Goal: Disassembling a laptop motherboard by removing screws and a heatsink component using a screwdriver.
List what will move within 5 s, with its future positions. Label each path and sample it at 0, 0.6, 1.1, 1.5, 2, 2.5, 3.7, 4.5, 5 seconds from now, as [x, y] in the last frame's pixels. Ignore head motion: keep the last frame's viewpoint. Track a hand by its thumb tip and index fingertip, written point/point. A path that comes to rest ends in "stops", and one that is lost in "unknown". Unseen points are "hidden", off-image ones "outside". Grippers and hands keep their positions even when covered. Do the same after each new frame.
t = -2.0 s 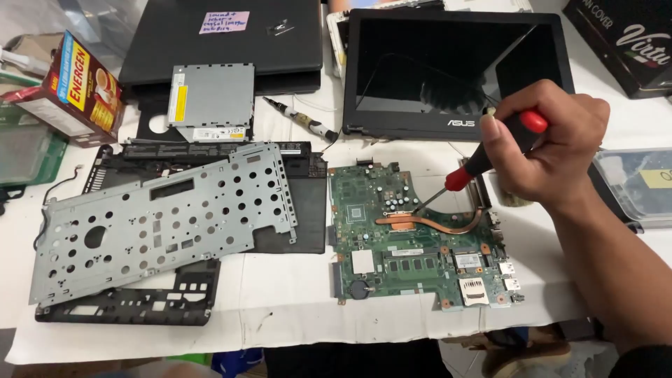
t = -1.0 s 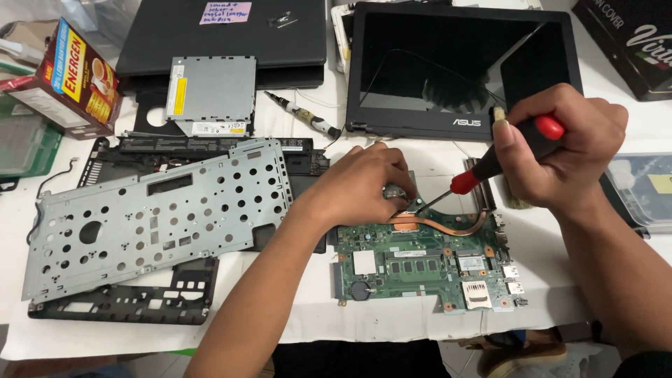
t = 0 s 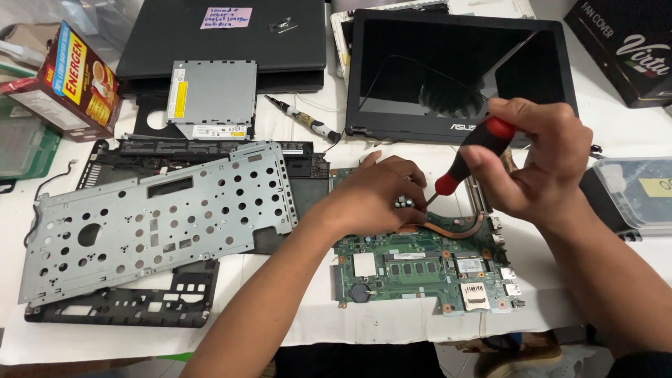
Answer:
left hand: [422, 220]/[424, 219] [433, 211]/[433, 206] [438, 215]/[426, 211] [443, 216]/[418, 213] [444, 217]/[411, 216] [434, 217]/[418, 220] [429, 207]/[440, 205] [442, 210]/[429, 205] [438, 210]/[434, 207]
right hand: [470, 150]/[505, 114] [477, 141]/[467, 113] [471, 169]/[473, 139] [497, 140]/[468, 126] [505, 131]/[514, 112] [493, 133]/[502, 115] [445, 170]/[475, 110] [455, 168]/[478, 115] [459, 159]/[480, 112]

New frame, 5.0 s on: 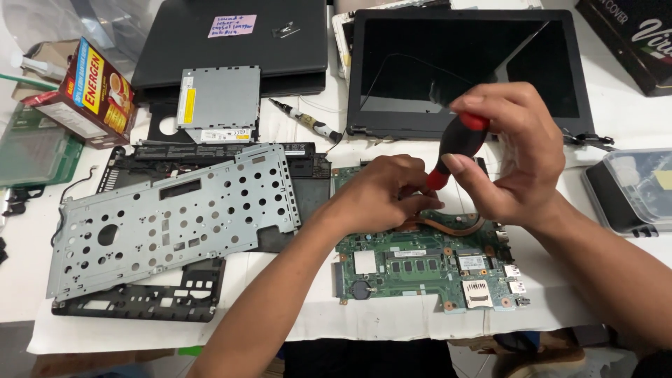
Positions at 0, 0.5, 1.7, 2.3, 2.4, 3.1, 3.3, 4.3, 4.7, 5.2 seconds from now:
left hand: [438, 207]/[435, 204] [444, 211]/[438, 197] [442, 207]/[433, 201] [439, 211]/[437, 208] [441, 211]/[431, 212] [446, 209]/[421, 211] [437, 214]/[432, 211] [440, 214]/[425, 216] stops

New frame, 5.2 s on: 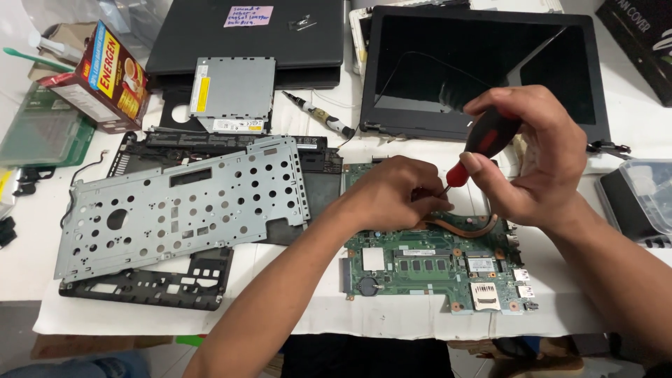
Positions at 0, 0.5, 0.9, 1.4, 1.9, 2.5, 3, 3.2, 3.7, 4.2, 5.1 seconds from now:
red and black screwdriver: [479, 145] [479, 146] [478, 147] [479, 147] [473, 150] [475, 148] [491, 128] [503, 120] [518, 102] [639, 54] [662, 37]
left hand: [448, 208]/[436, 213] [455, 211]/[431, 213] [452, 210]/[436, 211] [458, 211]/[429, 206] [456, 212]/[433, 201] [445, 212]/[432, 207] [423, 206]/[438, 201] [424, 203]/[436, 202] [442, 194]/[436, 196] [436, 132]/[421, 139] [424, 98]/[446, 84]
right hand: [470, 154]/[497, 101] [469, 154]/[495, 100] [470, 157]/[496, 108] [469, 157]/[495, 108] [467, 161]/[493, 110] [459, 158]/[493, 105] [473, 135]/[520, 64] [490, 122]/[544, 50] [510, 89]/[574, 27] outside [646, 12]/outside

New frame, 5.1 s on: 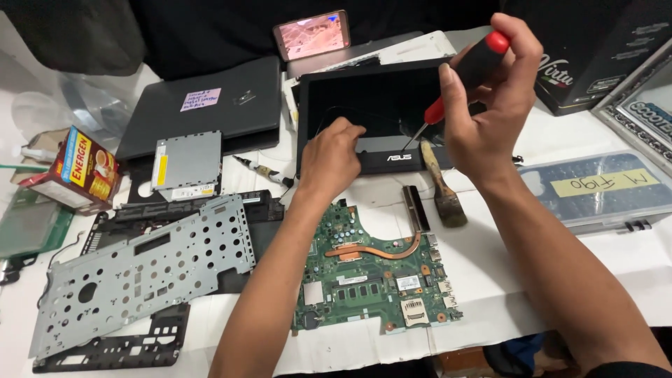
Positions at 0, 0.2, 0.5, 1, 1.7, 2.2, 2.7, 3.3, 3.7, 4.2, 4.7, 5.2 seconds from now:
red and black screwdriver: [460, 82] [453, 87] [405, 128] [341, 207] [326, 217] [328, 215] [359, 231] [369, 234] [365, 252] [335, 230] [344, 238] [344, 241]
left hand: [346, 143]/[363, 128] [335, 139]/[353, 126] [329, 183]/[334, 174] [346, 240]/[338, 231] [339, 240]/[337, 235] [339, 239]/[334, 237] [335, 238]/[333, 235] [339, 240]/[331, 234] [337, 232]/[331, 233] [338, 239]/[333, 234] stops
right hand: [447, 66]/[494, 24] [441, 70]/[486, 28] [399, 116]/[428, 70] [348, 207]/[353, 160] [335, 222]/[342, 176] [337, 219]/[344, 176] [373, 212]/[360, 224] [385, 196]/[369, 235] [372, 288]/[361, 230] [356, 232]/[358, 205] [357, 255]/[349, 213] [353, 265]/[339, 231]

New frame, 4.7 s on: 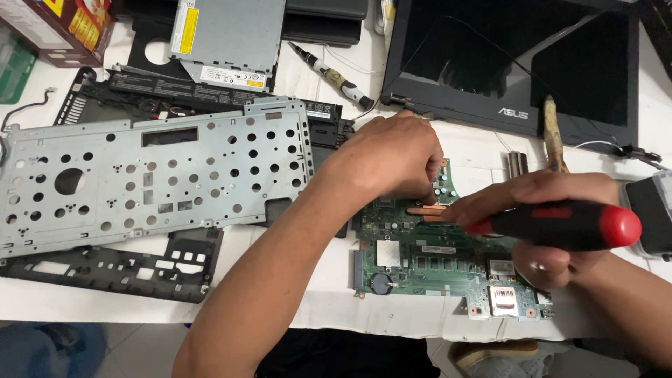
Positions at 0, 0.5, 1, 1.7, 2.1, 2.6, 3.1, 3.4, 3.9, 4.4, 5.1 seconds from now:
red and black screwdriver: [514, 224] [513, 228] [511, 220] [524, 205] [523, 201] [504, 201] [504, 194] [500, 195] [495, 195] [490, 204] [512, 203]
left hand: [429, 202]/[420, 193] [426, 199]/[419, 191] [427, 202]/[423, 189] [427, 202]/[423, 189] [423, 200]/[425, 190] [423, 198]/[420, 193] [418, 185]/[420, 191] [410, 178]/[417, 189] [417, 185]/[415, 188] [459, 170]/[490, 168] [533, 231]/[584, 200]
right hand: [547, 258]/[526, 191] [539, 271]/[492, 208] [464, 229]/[452, 218] [453, 223]/[443, 220] [451, 215]/[439, 217] [442, 224]/[436, 220] [445, 212]/[434, 219] [443, 217]/[432, 221] [440, 221]/[426, 224] [440, 231]/[435, 224] [436, 232]/[437, 213]

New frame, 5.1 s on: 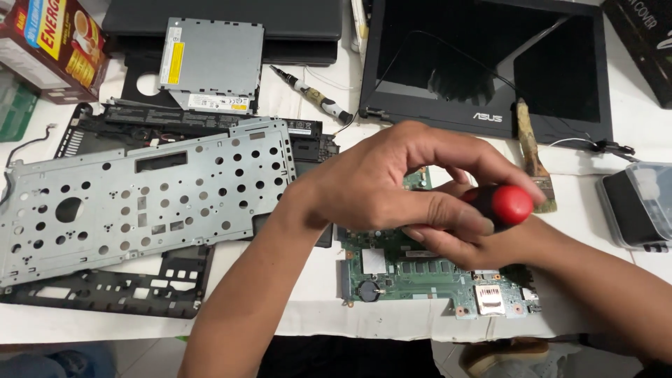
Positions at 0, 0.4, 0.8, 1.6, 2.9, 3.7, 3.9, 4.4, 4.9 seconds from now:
red and black screwdriver: [481, 204] [469, 207] [473, 212] [487, 211] [479, 195] [480, 181] [484, 180] [481, 177] [476, 187]
left hand: [487, 228]/[531, 196] [479, 241]/[498, 201] [496, 269]/[519, 207] [509, 247]/[537, 229] [574, 226]/[514, 189] [572, 193]/[525, 158] [582, 204]/[531, 148] [507, 199]/[529, 143] [533, 236]/[543, 144]
right hand: [419, 236]/[419, 218] [408, 231]/[420, 230] [409, 222]/[418, 223] [426, 241]/[418, 220] [441, 229]/[440, 223] [450, 212]/[468, 205] [456, 205]/[460, 203] [437, 224]/[441, 198] [445, 211]/[445, 198]

